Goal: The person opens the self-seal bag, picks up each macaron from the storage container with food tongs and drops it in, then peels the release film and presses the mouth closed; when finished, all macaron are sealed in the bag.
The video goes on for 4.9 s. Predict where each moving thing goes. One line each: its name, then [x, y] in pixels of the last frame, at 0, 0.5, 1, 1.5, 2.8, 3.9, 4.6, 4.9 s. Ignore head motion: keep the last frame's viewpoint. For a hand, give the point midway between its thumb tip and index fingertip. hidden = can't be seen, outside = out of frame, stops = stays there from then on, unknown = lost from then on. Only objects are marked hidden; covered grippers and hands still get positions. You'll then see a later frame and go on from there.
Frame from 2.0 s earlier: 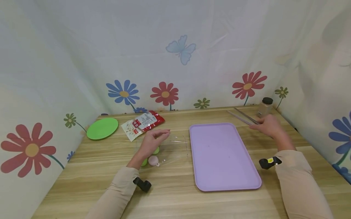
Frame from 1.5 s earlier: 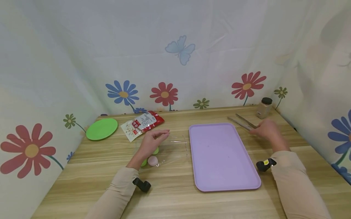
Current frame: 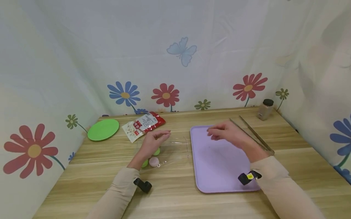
clear self-seal bag of macarons: [164, 153] [164, 153] [164, 152] [165, 152] [165, 174] stops
thin release film strip: hidden hidden hidden hidden [169, 143] [162, 148] hidden hidden
left hand: [167, 133] [167, 133] [164, 127] [162, 137] [148, 153] [147, 152] [147, 156] [147, 155]
right hand: [204, 130] [179, 152] [177, 154] [177, 157] [182, 143] [144, 144] unknown

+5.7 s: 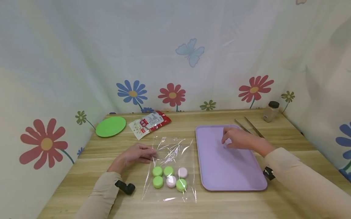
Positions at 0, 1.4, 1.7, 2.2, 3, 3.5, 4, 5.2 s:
thin release film strip: [227, 144] [227, 133] stops
left hand: [153, 150] [152, 141] [150, 139] stops
right hand: [219, 144] [186, 138] stops

